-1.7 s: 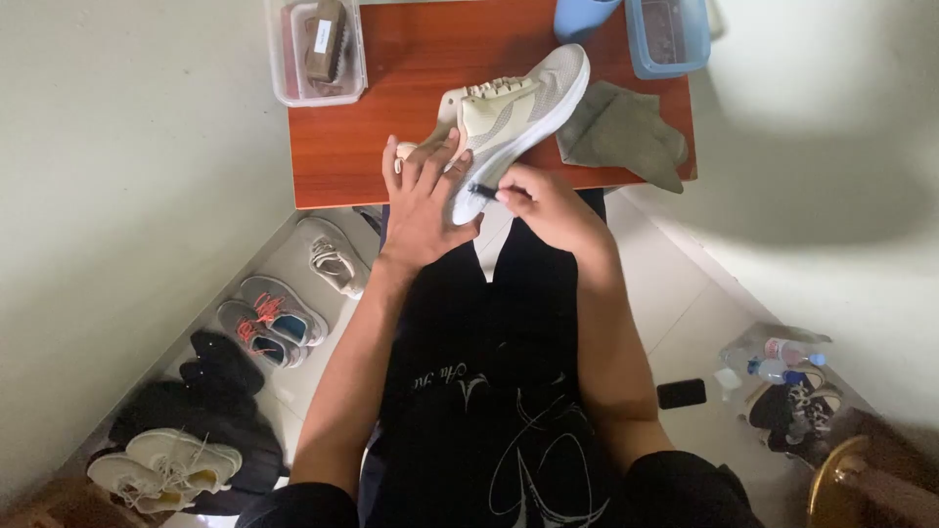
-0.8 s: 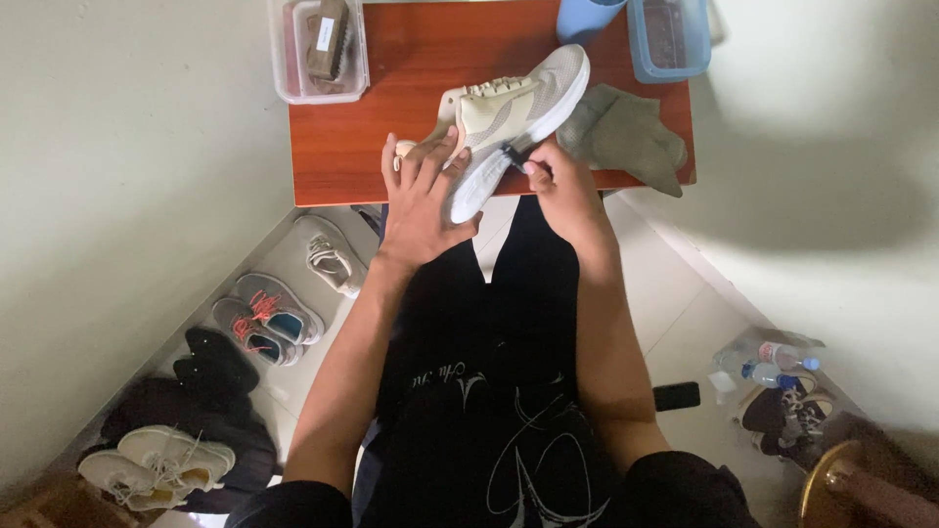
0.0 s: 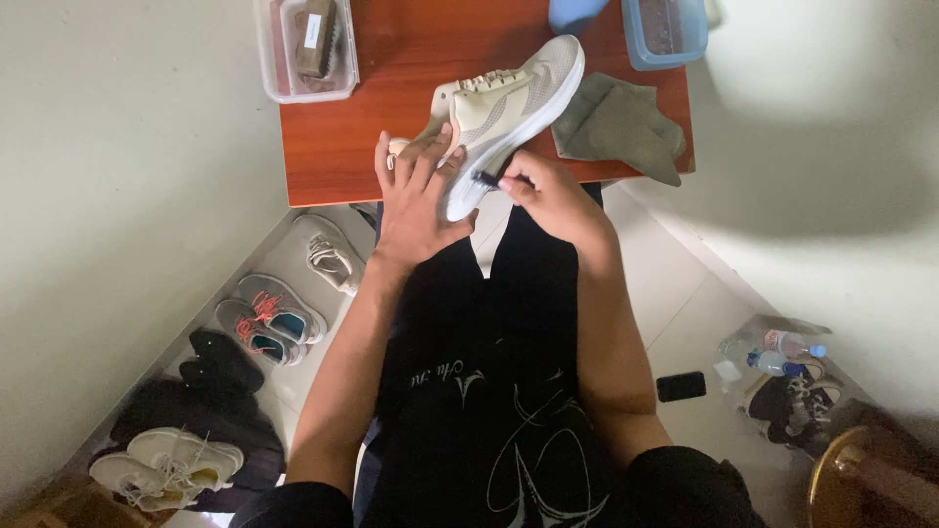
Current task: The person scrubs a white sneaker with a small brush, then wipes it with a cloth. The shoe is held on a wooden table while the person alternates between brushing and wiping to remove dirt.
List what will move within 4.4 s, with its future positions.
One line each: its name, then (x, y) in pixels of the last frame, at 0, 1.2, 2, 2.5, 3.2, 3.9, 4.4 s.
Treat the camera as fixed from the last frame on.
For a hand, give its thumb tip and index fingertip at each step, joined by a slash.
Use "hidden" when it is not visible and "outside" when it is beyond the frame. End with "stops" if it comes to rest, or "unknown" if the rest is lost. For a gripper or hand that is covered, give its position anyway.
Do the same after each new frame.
black toothbrush: (508, 186) (509, 168) (521, 155) (525, 156) (526, 149) (523, 156) (527, 157)
left hand: (478, 207)/(465, 148) (475, 207)/(455, 153) (469, 200)/(440, 155) (472, 203)/(445, 153) (472, 203)/(445, 157) stops
right hand: (503, 180)/(505, 187) (508, 164)/(512, 165) (516, 150)/(516, 147) (522, 150)/(522, 149) (526, 146)/(524, 151) (519, 154)/(520, 154) (520, 152)/(522, 151)

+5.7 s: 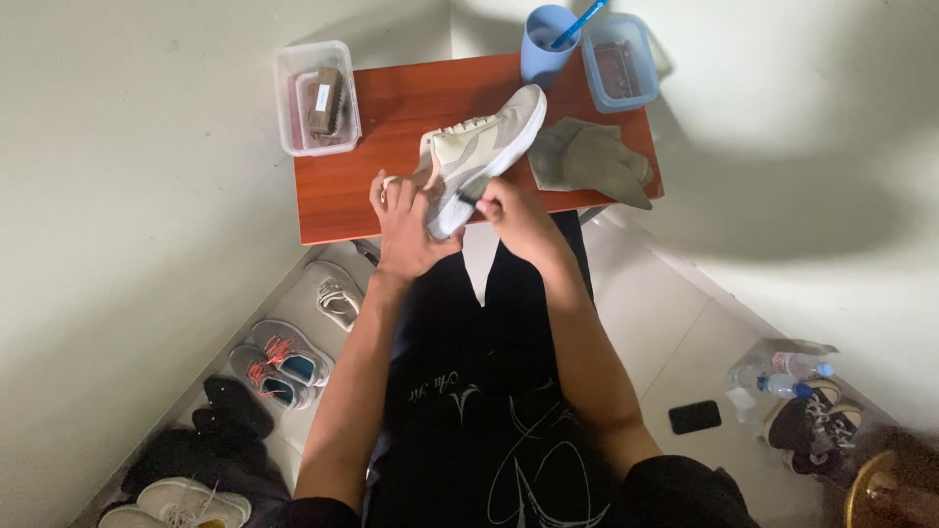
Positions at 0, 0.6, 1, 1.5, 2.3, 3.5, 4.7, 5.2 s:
black toothbrush: (487, 208) (489, 203) (509, 193) (500, 193) (502, 191) (504, 192) (506, 196) (512, 193)
right hand: (482, 203)/(482, 205) (485, 198)/(487, 202) (505, 185)/(506, 186) (495, 190)/(498, 190) (496, 185)/(498, 187) (496, 188)/(498, 188) (494, 191)/(498, 189) (502, 186)/(507, 186)

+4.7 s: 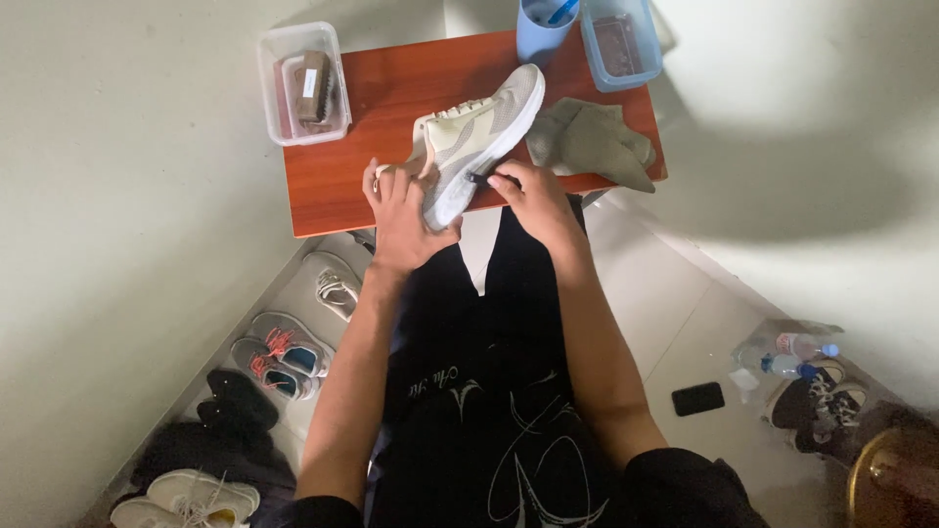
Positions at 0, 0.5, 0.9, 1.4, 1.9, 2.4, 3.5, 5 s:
right hand: (490, 179)/(493, 176) (498, 173)/(503, 173) (477, 178)/(485, 179) (468, 190)/(479, 195) (470, 191)/(481, 196) (455, 197)/(468, 198) (478, 168)/(493, 170) (467, 186)/(484, 191)

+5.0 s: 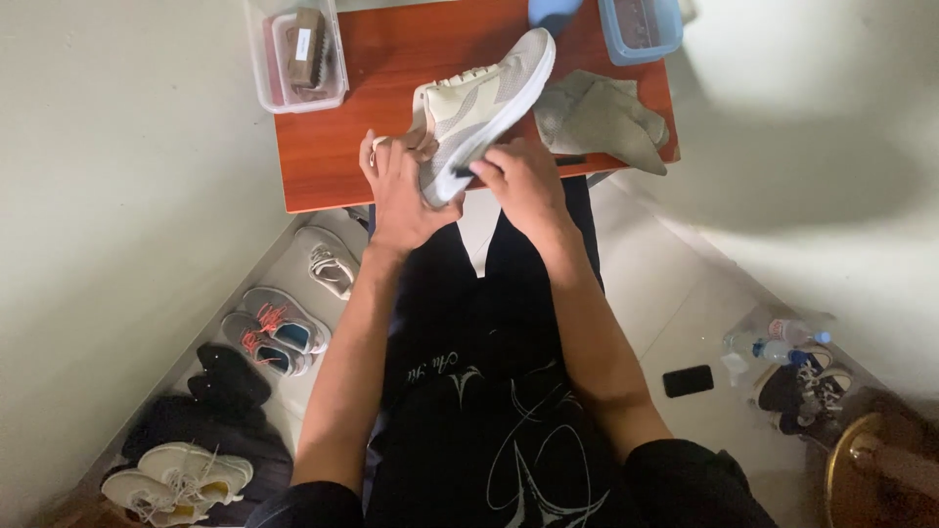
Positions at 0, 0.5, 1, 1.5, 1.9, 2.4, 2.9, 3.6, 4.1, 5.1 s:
white and beige sneaker: (472, 109) (472, 109) (474, 109) (474, 109) (475, 111) (475, 111) (474, 110) (474, 107) (477, 110) (448, 101)
black toothbrush: (505, 167) (503, 175) (505, 170) (503, 173) (502, 175) (491, 174) (499, 170) (498, 178) (502, 163) (523, 123)
left hand: (466, 193)/(431, 158) (462, 194)/(430, 158) (464, 193)/(430, 162) (464, 196)/(430, 164) (465, 194)/(433, 162) (465, 196)/(436, 164) (467, 196)/(437, 158) (468, 196)/(435, 158) (468, 196)/(438, 159) (442, 196)/(401, 136)
right hand: (471, 166)/(489, 173) (464, 172)/(484, 183) (472, 163)/(488, 168) (471, 164)/(481, 168) (474, 170)/(479, 171) (458, 175)/(461, 170) (466, 173)/(473, 173) (465, 185)/(472, 188) (464, 163)/(474, 160) (527, 135)/(521, 117)

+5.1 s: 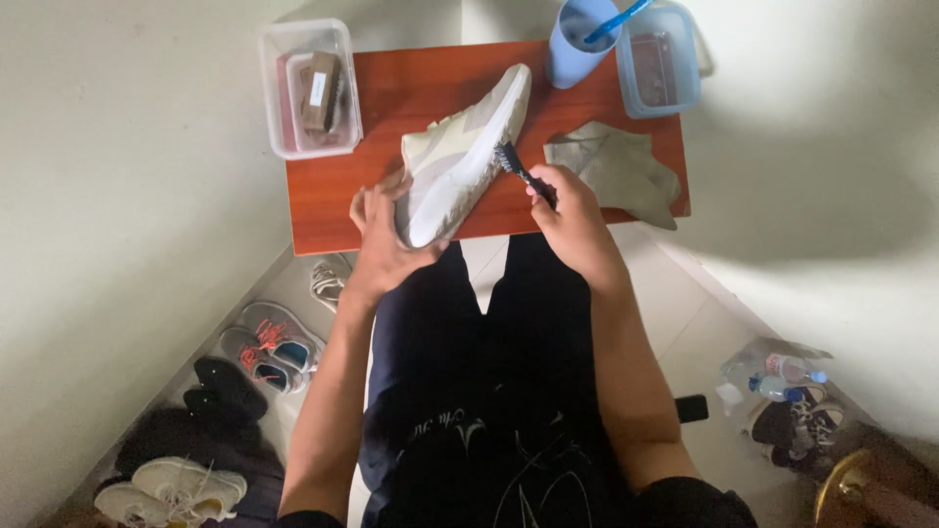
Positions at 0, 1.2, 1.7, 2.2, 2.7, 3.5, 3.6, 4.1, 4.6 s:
white and beige sneaker: (459, 157) (489, 153) (487, 155) (484, 158) (486, 166) (488, 168) (492, 169) stops
black toothbrush: (534, 182) (614, 42) (617, 46) (605, 73) (530, 199) (533, 210) (520, 226) (525, 232) (541, 215)
left hand: (449, 251)/(411, 188) (476, 244)/(450, 183) (478, 245)/(451, 184) (478, 246)/(441, 183) (482, 254)/(446, 189) (478, 258)/(448, 193) (480, 258)/(452, 194) (481, 259)/(456, 197) (484, 263)/(463, 199)
right hand: (538, 195)/(532, 176) (610, 49)/(608, 66) (620, 42)/(617, 49) (615, 57)/(616, 108) (522, 196)/(529, 196) (508, 208)/(530, 226) (491, 224)/(516, 237) (491, 239)/(513, 244) (515, 216)/(532, 218)

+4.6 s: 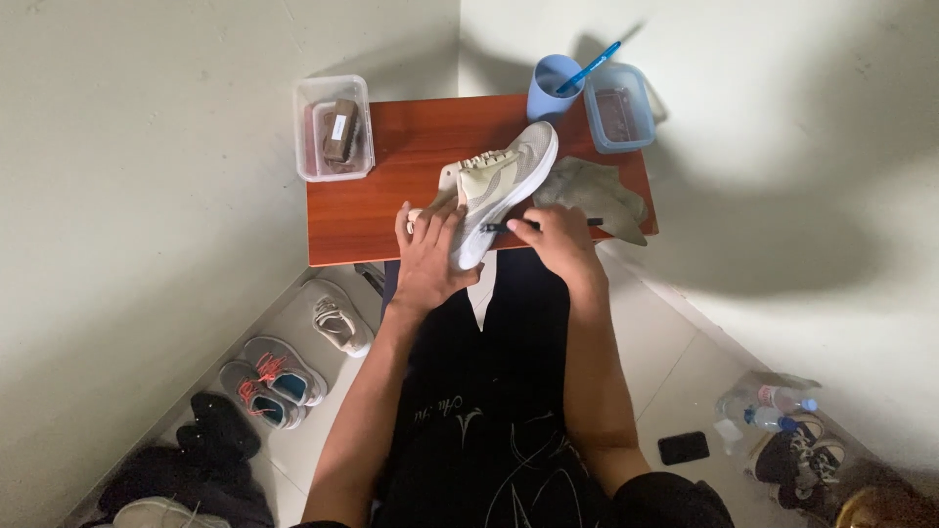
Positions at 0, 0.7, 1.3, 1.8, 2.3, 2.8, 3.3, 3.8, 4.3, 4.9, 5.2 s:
black toothbrush: (530, 224) (509, 232) (520, 221) (528, 228) (516, 234) (505, 233) (519, 220) (520, 227) (514, 241) (533, 231) (527, 236)
right hand: (506, 223)/(522, 229) (484, 233)/(500, 240) (500, 218)/(521, 237) (505, 225)/(520, 242) (492, 234)/(510, 247) (478, 232)/(492, 236) (490, 220)/(507, 229) (499, 224)/(516, 239) (491, 237)/(514, 256) (509, 228)/(529, 240) (504, 232)/(524, 250)

